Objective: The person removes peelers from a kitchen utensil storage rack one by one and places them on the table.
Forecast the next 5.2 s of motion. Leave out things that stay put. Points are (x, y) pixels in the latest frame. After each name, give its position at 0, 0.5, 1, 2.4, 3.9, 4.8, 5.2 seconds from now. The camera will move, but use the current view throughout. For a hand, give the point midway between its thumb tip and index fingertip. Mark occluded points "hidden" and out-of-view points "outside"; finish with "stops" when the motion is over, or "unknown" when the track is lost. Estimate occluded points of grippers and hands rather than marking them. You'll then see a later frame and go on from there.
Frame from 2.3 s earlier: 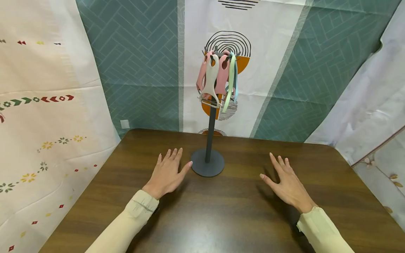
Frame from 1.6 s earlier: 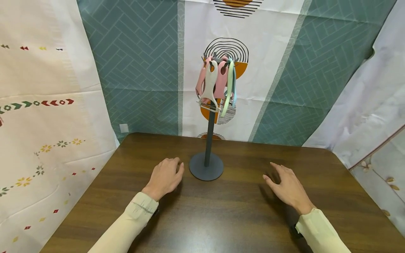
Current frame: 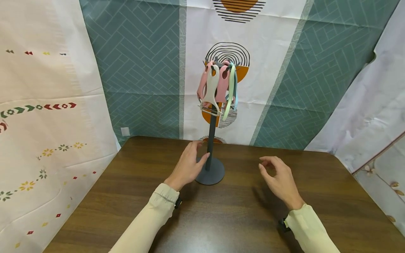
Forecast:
white peeler: (211, 91) (211, 91) (211, 91) (217, 92) (229, 90) stops
left hand: (204, 148) (209, 140) (212, 136) (213, 140) (212, 144) (214, 134) (215, 137)
right hand: (259, 163) (256, 159) (253, 157) (250, 152) (243, 138) (239, 131) (239, 129)

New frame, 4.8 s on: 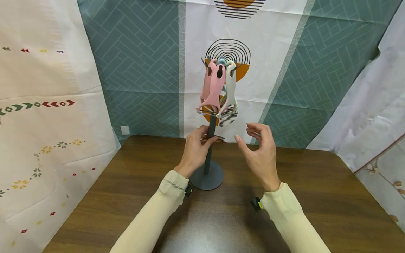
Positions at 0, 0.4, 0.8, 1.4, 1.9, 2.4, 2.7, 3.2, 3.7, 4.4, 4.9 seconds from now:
right hand: (240, 131) (239, 128) (235, 125) (233, 120) (232, 117) (231, 114) (230, 113) (227, 112) (223, 109) stops

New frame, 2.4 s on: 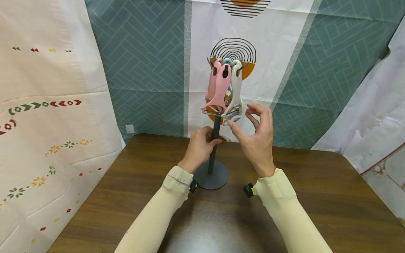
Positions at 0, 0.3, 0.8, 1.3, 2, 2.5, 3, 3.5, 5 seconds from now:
white peeler: (236, 89) (236, 89) (236, 89) (235, 90) (236, 90) (236, 90) (239, 89) (239, 88) (248, 94)
right hand: (237, 113) (236, 112) (233, 111) (229, 109) (227, 108) (228, 108) (229, 106) (231, 105) (238, 110)

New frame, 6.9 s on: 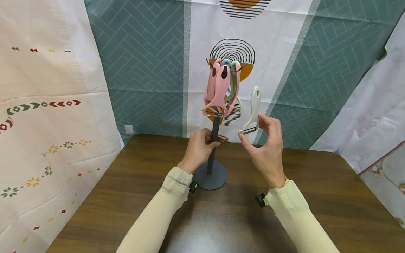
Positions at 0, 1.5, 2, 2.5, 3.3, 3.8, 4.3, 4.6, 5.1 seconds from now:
white peeler: (254, 111) (258, 124) (259, 129) (259, 131) (256, 135) (258, 137) (259, 138) (260, 140) (259, 143)
right hand: (247, 125) (252, 137) (254, 141) (254, 143) (251, 147) (253, 149) (254, 151) (255, 152) (256, 154)

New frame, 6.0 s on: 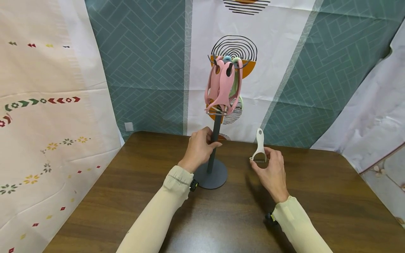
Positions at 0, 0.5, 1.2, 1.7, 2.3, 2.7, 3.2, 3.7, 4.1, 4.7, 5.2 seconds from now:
white peeler: (260, 145) (259, 147) (258, 149) (257, 151) (256, 153) (257, 154) (257, 156) (257, 158) (257, 159) stops
right hand: (256, 156) (256, 157) (255, 159) (254, 160) (254, 162) (255, 162) (255, 163) (256, 165) (254, 167) (255, 169) (255, 170)

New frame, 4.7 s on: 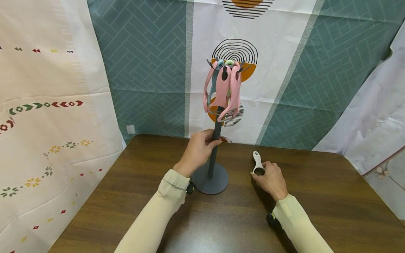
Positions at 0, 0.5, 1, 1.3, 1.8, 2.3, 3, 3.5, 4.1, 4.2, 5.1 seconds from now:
right hand: (256, 171) (257, 172) (257, 173) (257, 173) (257, 174) (256, 174) (257, 170) (256, 165) (254, 161) (254, 160) (251, 152)

